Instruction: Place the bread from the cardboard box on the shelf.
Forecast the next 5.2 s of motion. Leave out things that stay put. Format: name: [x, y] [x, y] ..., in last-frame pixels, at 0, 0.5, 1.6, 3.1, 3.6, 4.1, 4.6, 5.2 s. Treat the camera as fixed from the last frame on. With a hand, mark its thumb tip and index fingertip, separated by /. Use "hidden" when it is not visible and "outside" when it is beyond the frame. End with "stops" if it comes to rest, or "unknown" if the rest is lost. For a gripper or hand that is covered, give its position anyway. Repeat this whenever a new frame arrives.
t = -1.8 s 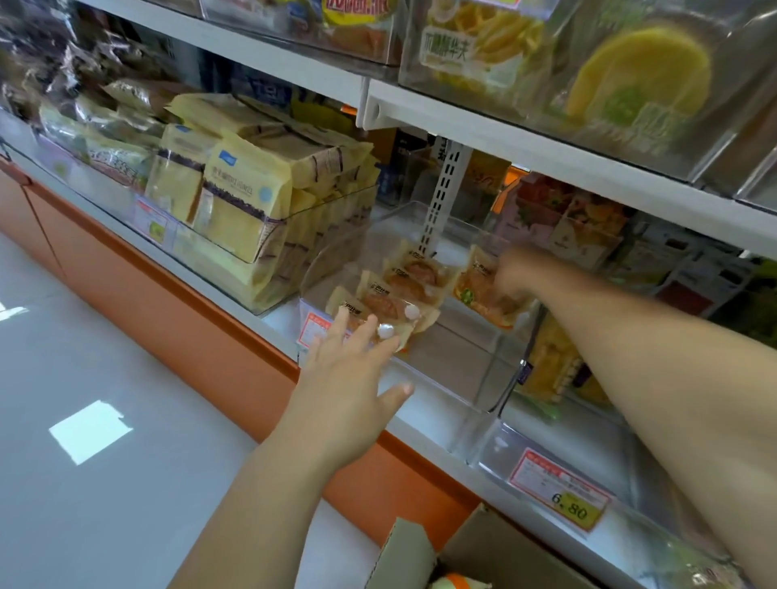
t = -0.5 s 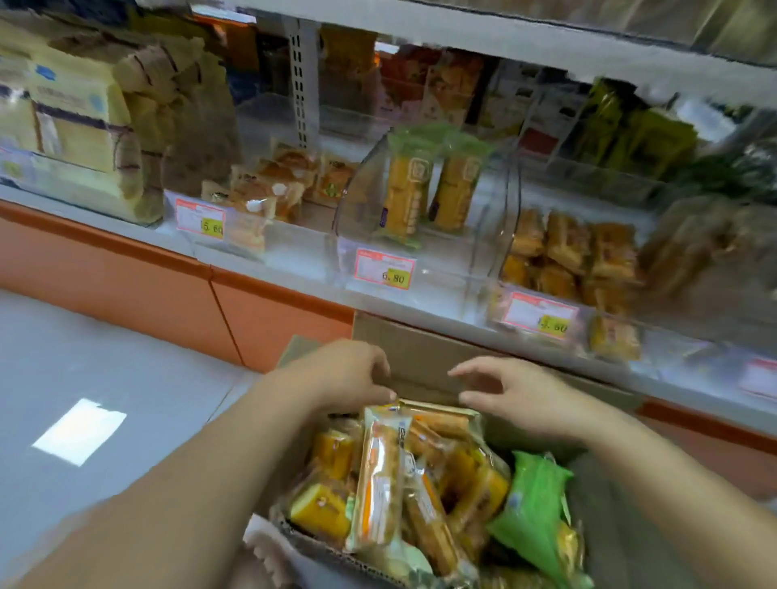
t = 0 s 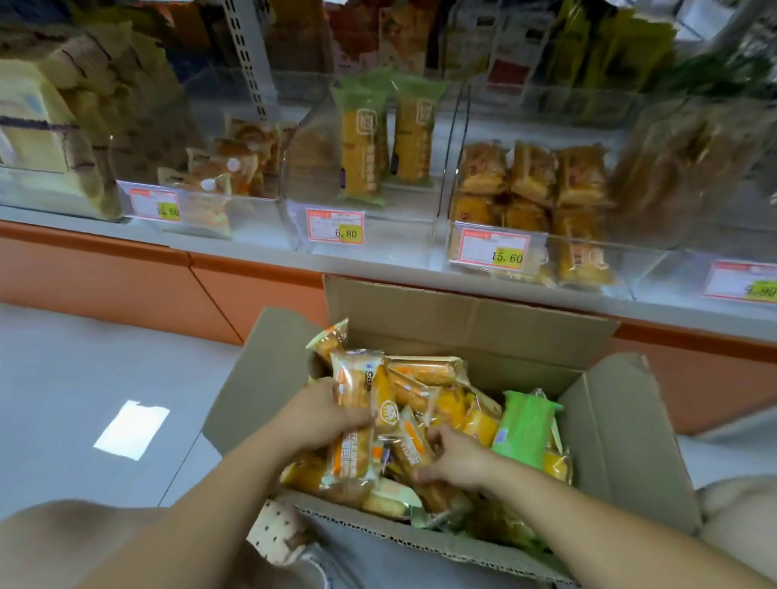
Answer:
long bread in clear orange-striped wrapper: [354, 419] [389, 389] [454, 340] [721, 155] outside [668, 199] [670, 193] hidden
long bread in clear orange-striped wrapper: [416, 452] [457, 411] [543, 270] [749, 177] [747, 173] stops
left hand: [377, 414]/[362, 413] [414, 376]/[409, 366] [486, 337]/[476, 323] [758, 140]/[729, 138] outside [726, 164]/[682, 150] [738, 158]/[678, 138] [398, 369]/[398, 344]
right hand: [408, 478]/[423, 443] [445, 413]/[432, 405] [540, 265]/[539, 247] [760, 164]/outside [775, 156]/[753, 140] [656, 219]/[654, 202] [653, 211]/[659, 203] [529, 320]/[521, 309]

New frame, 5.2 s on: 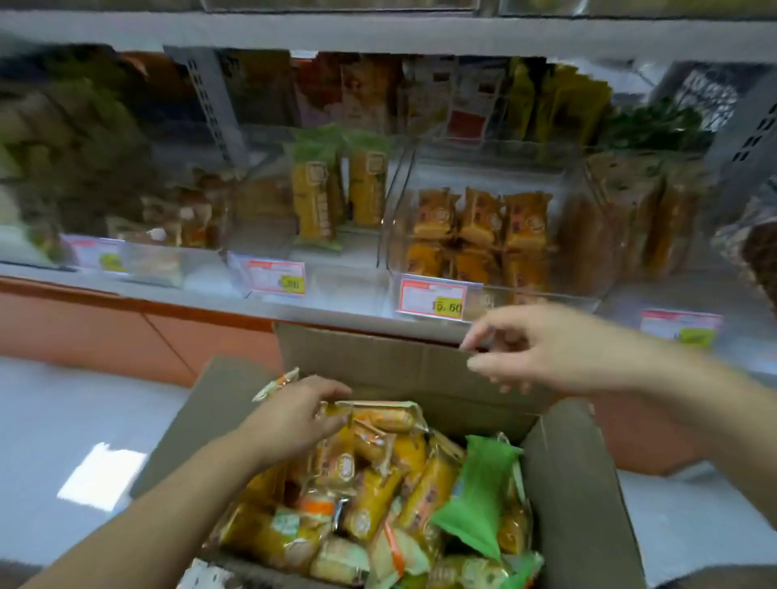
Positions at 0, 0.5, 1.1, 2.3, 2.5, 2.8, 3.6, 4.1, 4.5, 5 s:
long bread in clear orange-striped wrapper: [386, 417] [386, 417] [397, 419] [424, 460] [416, 464] [462, 424] outside [651, 249] stops
yellow cake in clear wrapper: [336, 455] [334, 445] [324, 433] [343, 440] [361, 444] [399, 430] [583, 278] [583, 287] [579, 285] [525, 197]
left hand: [346, 421]/[349, 393] [324, 453]/[315, 400] [333, 429]/[322, 393] [351, 424]/[358, 414] [366, 432]/[379, 429] [431, 433]/[429, 418] [629, 263]/[603, 242] [622, 276]/[605, 254] [625, 273]/[599, 253] [471, 175]/[447, 144]
right hand: [461, 376]/[457, 363] [356, 439]/[375, 435] [417, 425]/[412, 415] [438, 431]/[447, 425] [428, 440]/[435, 435] [485, 379]/[485, 390] [736, 200]/[773, 186] [637, 253]/[667, 217] [680, 214]/[700, 205] [546, 203]/[563, 166]

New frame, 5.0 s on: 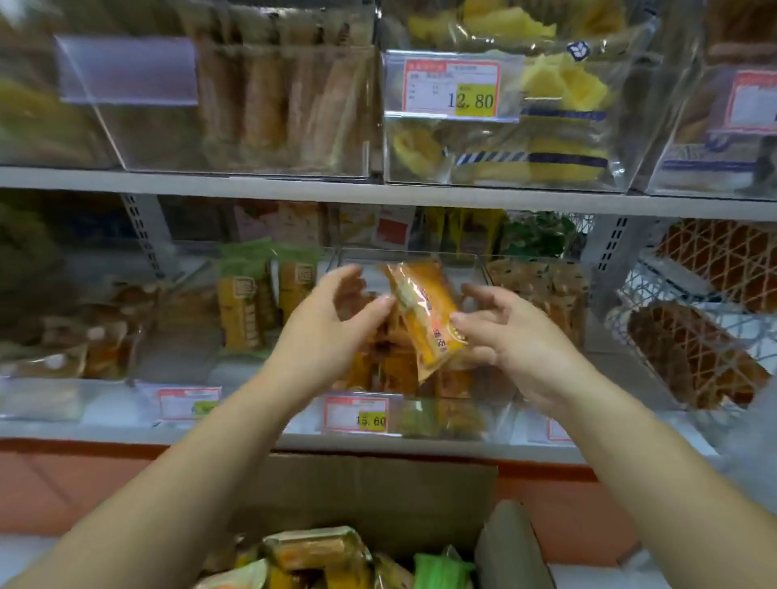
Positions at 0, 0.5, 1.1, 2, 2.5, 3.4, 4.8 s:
yellow cake in clear wrapper: [427, 316] [355, 365] stops
bread in green wrapper: [442, 574] [442, 574] [442, 574] [373, 587] outside [296, 531] [180, 319]
bread in green wrapper: outside outside outside outside outside [345, 558] [287, 310]
left hand: [375, 302]/[355, 272] [315, 365]/[307, 313] [344, 576]/[361, 539] outside/[357, 581] outside [288, 574]/[304, 539] [184, 329]/[175, 318]
right hand: [445, 322]/[457, 286] [347, 380]/[352, 337] outside/[387, 562] [415, 556]/outside outside [341, 553]/[366, 480] [275, 298]/[282, 255]

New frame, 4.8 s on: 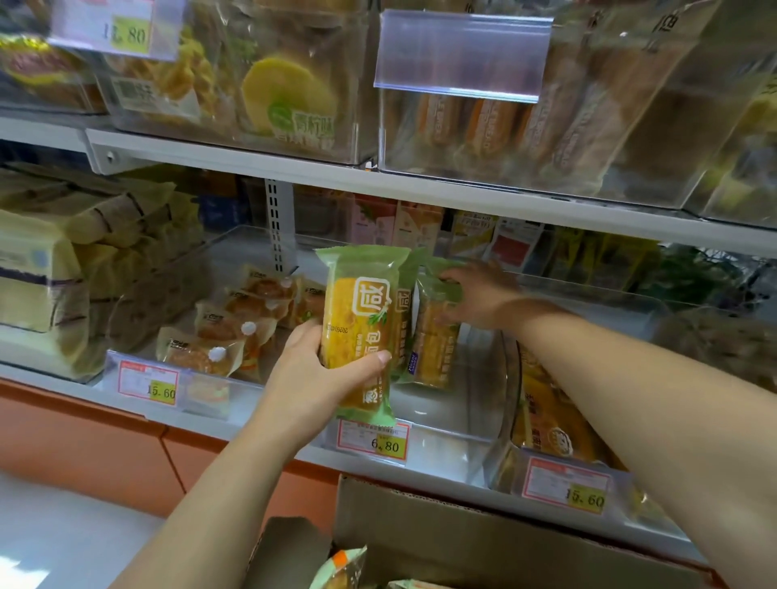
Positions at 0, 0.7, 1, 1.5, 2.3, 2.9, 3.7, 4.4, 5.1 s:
bread in green wrapper: [361, 334] [470, 316] [455, 325] [379, 347] [387, 346] stops
yellow cake in clear wrapper: hidden hidden hidden hidden outside outside outside outside [555, 584]
left hand: [388, 352]/[364, 334] [457, 296]/[426, 264] [403, 260]/[407, 242] [370, 325]/[367, 280] [465, 469]/[476, 423] outside outside outside [595, 565]/[552, 547]
right hand: [434, 317]/[438, 270] [467, 283]/[480, 265] [442, 311]/[461, 265] [368, 337]/[397, 330] [521, 457]/[508, 439] outside outside outside [711, 579]/[696, 521]

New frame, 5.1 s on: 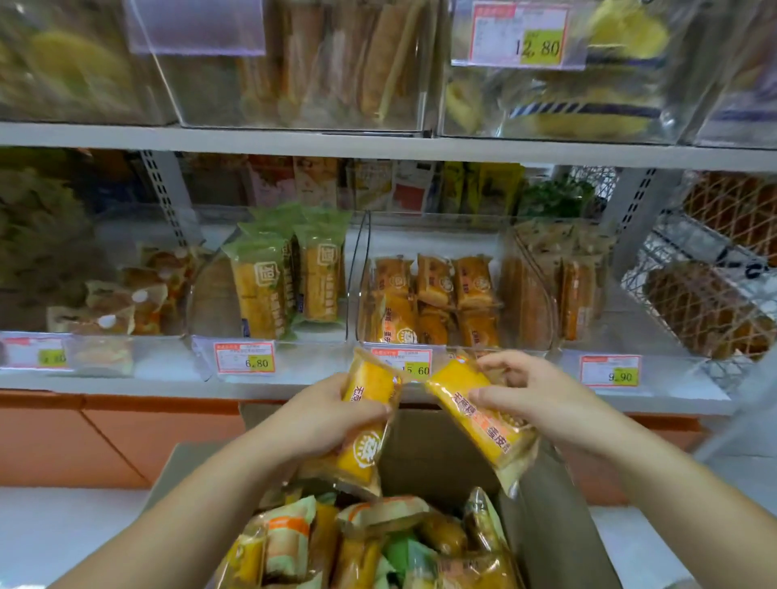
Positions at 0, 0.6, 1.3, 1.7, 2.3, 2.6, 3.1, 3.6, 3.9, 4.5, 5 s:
yellow cake in clear wrapper: [367, 421] [353, 369] [423, 315] [483, 333] [490, 328] stops
yellow cake in clear wrapper: [482, 415] [438, 320] stops
yellow cake in clear wrapper: hidden [435, 513] [435, 513] [435, 513] [435, 513] [434, 528] [429, 518] [444, 520] [459, 521] [503, 519] [440, 522]
yellow cake in clear wrapper: [477, 572] [477, 572] [477, 572] [477, 572] [477, 572] [477, 572] [477, 572] [477, 572] [477, 572] [477, 586] [389, 519]
long bread in clear cream-backed wrapper: [384, 515] [384, 515] [384, 515] [384, 515] [384, 515] [384, 515] [377, 501] [363, 500] [377, 500] [419, 512] [419, 512]
left hand: [398, 405]/[380, 405] [378, 349]/[371, 338] [417, 321]/[392, 281] [378, 323]/[363, 269] [375, 410]/[386, 379] [357, 506]/[365, 462] [365, 519]/[358, 483] [355, 513]/[354, 497] [361, 522]/[361, 480] outside/[459, 563] [402, 523]/[402, 507]
right hand: [466, 393]/[467, 362] [431, 322]/[446, 304] [437, 281]/[449, 255] [473, 309]/[470, 285] [445, 409]/[438, 397] [427, 510]/[418, 484] [436, 534]/[437, 503] [451, 516]/[441, 497] [465, 515]/[457, 501] [508, 514]/[504, 490] [438, 525]/[429, 492]

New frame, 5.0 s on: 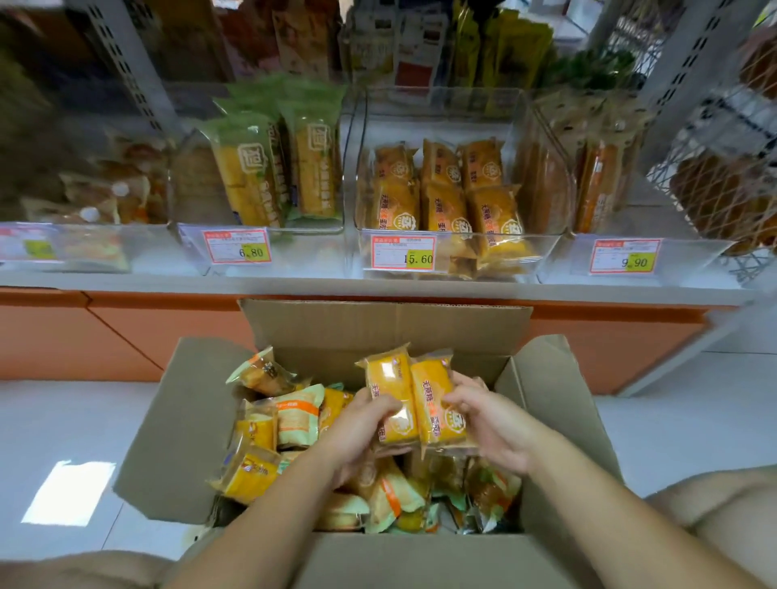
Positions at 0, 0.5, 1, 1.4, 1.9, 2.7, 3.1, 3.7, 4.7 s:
yellow cake in clear wrapper: [438, 401] [462, 197] [391, 150] stops
yellow cake in clear wrapper: [391, 398] [336, 231] [310, 182] [332, 155] [447, 132] [432, 148] stops
yellow cake in clear wrapper: [361, 441] [361, 441] [361, 441] [361, 441] [361, 441] [361, 441] [367, 451] [380, 440] [344, 411]
bread in green wrapper: [417, 463] [417, 463] [417, 463] [417, 463] [417, 463] [417, 463] [417, 463] [431, 457] [441, 462]
left hand: [403, 402]/[403, 390] [352, 221]/[342, 211] [330, 170]/[320, 168] [319, 132]/[343, 151] [359, 182]/[338, 143] [361, 361]/[375, 341] [362, 454]/[355, 429] [386, 448]/[370, 434] [357, 423]/[354, 408]
right hand: [437, 402]/[428, 376] [448, 197]/[476, 143] [380, 138]/[409, 116] [352, 116]/[351, 101] [439, 125]/[455, 103] [403, 315]/[387, 299] [435, 447]/[435, 416] [422, 440]/[432, 417] [456, 395]/[457, 371]

